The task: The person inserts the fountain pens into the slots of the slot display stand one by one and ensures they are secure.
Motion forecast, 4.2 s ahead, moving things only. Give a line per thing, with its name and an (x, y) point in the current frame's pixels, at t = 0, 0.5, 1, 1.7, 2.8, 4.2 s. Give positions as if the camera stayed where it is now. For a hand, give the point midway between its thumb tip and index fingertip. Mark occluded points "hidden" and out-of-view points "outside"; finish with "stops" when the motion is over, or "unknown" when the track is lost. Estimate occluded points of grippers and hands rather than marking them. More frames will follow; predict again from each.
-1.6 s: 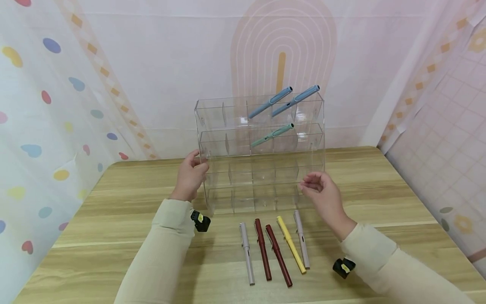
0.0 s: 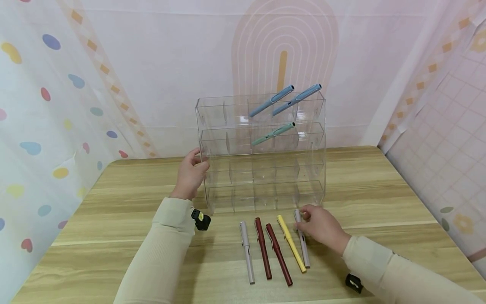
pale lilac fountain pen: (302, 238) (302, 238) (303, 239) (304, 237) (312, 190) (327, 118)
right hand: (285, 218) (285, 215) (284, 216) (287, 212) (306, 166) (335, 104)

